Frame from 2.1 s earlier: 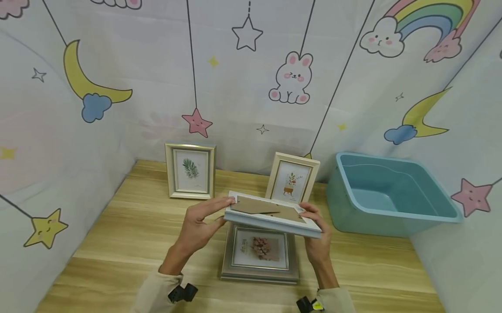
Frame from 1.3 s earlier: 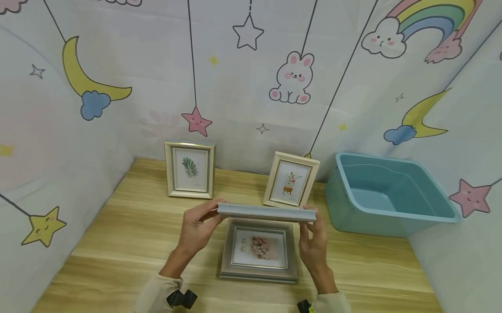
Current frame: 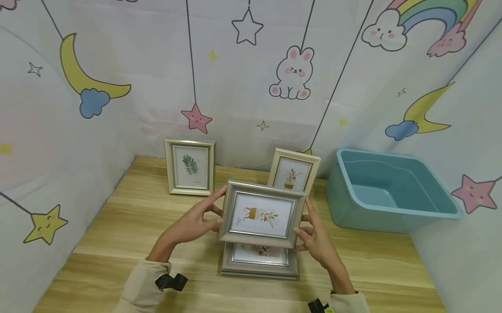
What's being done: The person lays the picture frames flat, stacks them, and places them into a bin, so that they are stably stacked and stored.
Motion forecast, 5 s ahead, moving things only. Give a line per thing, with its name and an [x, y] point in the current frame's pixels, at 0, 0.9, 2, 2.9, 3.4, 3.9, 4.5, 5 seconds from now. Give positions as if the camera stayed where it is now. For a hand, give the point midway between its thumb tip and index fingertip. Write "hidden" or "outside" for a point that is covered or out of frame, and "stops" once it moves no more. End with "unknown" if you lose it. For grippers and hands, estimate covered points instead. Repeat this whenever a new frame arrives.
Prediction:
silver-gray frame with potted plant print: [262, 215] [261, 234] [261, 239] stops
left hand: [222, 201] [222, 220] [227, 227] [228, 227] [229, 201] [256, 175] [268, 175] [266, 172]
right hand: [295, 211] [289, 225] [289, 230] [288, 232] [304, 205] [312, 171] [311, 162] [308, 164]

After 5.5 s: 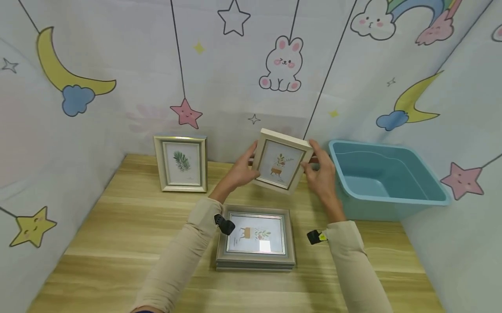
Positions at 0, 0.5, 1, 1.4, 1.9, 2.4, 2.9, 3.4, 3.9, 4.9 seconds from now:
cream frame with potted plant print: [281, 162] [271, 164] [268, 165] [268, 163] [261, 167] [259, 171] [264, 180] [266, 184] [266, 188] [268, 212]
left hand: [254, 157] [240, 170] [230, 173] [225, 168] [217, 170] [216, 167] [225, 174] [228, 179] [230, 181] [227, 187]
right hand: [300, 152] [295, 158] [294, 163] [295, 167] [292, 174] [290, 176] [290, 180] [294, 190] [293, 196] [293, 213]

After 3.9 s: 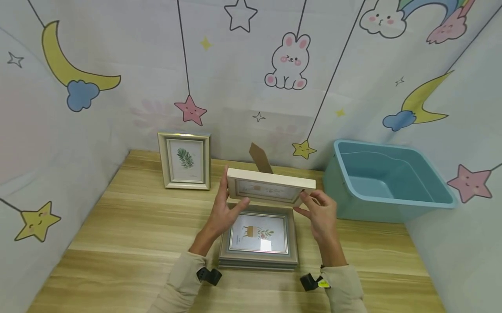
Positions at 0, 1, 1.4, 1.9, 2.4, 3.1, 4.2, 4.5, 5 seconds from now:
cream frame with potted plant print: [270, 187] [272, 212] [277, 213] [282, 210] [279, 207] [276, 198] [268, 201] [271, 203] [267, 208]
left hand: [234, 180] [232, 185] [233, 191] [241, 197] [234, 201] [232, 189] [226, 181] [228, 188] [226, 196]
right hand: [298, 195] [297, 213] [303, 210] [309, 209] [306, 207] [310, 201] [301, 204] [304, 205] [300, 209]

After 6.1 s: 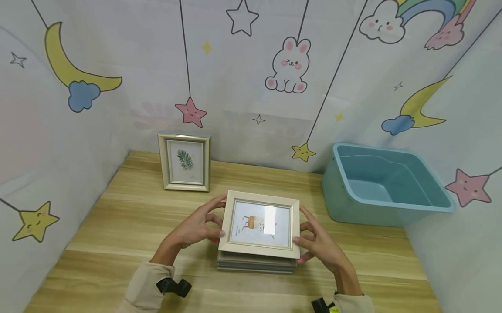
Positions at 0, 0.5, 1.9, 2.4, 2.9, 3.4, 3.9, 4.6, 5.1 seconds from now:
cream frame with potted plant print: [260, 224] [258, 230] [259, 232] [260, 233] [256, 237] stops
left hand: [223, 212] [221, 221] [221, 226] [218, 222] [192, 206] [163, 180] [162, 176] [167, 176] [163, 178]
right hand: [290, 220] [285, 223] [284, 229] [286, 222] [277, 202] [252, 168] [208, 145] [199, 145] [204, 147]

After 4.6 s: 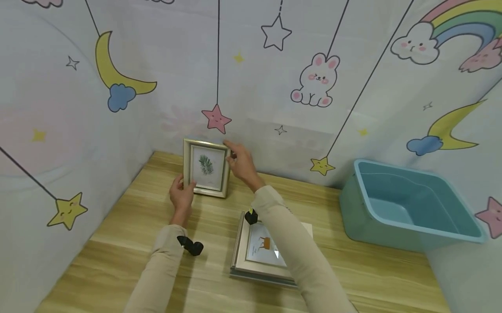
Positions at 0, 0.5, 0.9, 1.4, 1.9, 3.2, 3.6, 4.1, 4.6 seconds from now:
gold frame with green leaf print: [206, 169] [208, 169] [217, 162] [224, 154] [232, 159] [262, 184] [275, 186] [287, 195] [288, 215]
left hand: [188, 177] [184, 180] [188, 177] [187, 166] [193, 166] [222, 178] [234, 177] [253, 177] [247, 188]
right hand: [222, 150] [226, 153] [240, 154] [251, 152] [261, 163] [289, 178] [304, 185] [312, 202] [310, 216]

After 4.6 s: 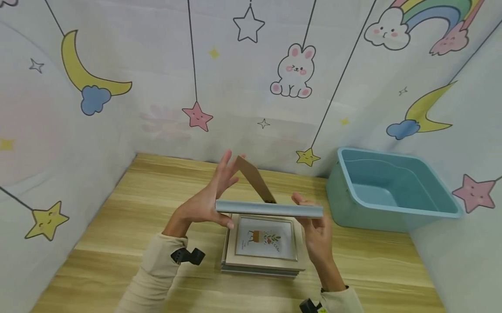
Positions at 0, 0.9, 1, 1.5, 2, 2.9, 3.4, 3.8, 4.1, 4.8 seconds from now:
gold frame with green leaf print: [269, 209] [276, 211] [278, 211] [275, 205] [269, 199] [267, 211] [267, 226] [265, 231] stops
left hand: [228, 184] [237, 198] [236, 199] [232, 200] [224, 185] [229, 195] [230, 213] [230, 221] stops
right hand: [293, 208] [302, 211] [304, 210] [312, 205] [305, 203] [301, 209] [295, 218] [293, 222] stops

